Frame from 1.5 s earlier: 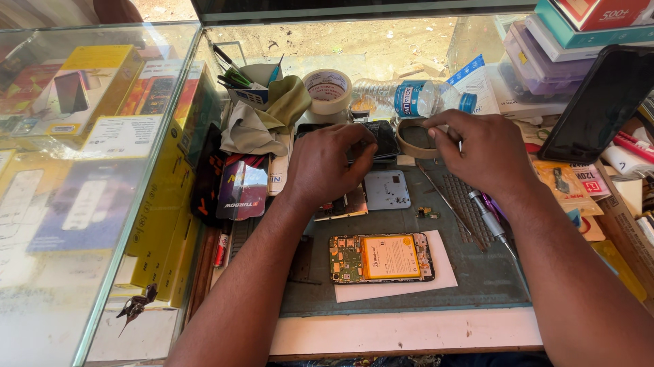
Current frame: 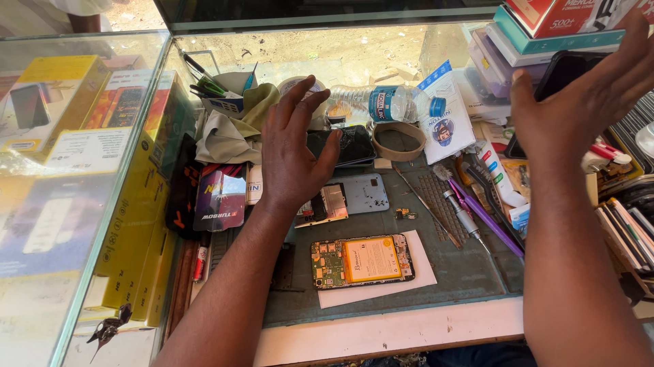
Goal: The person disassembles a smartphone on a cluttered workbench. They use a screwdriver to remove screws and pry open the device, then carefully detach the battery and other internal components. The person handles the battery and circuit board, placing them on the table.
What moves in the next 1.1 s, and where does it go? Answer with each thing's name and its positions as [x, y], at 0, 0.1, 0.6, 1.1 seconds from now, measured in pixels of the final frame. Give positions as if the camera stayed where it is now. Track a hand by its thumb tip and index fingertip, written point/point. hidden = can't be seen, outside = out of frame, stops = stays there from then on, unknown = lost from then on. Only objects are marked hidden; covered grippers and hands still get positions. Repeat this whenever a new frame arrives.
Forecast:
black smartphone: [557, 92] [557, 92] [552, 104] [546, 108]
right hand: [531, 89]/[627, 36] [524, 99]/[640, 41] [518, 121]/[597, 108] [516, 121]/[551, 121]

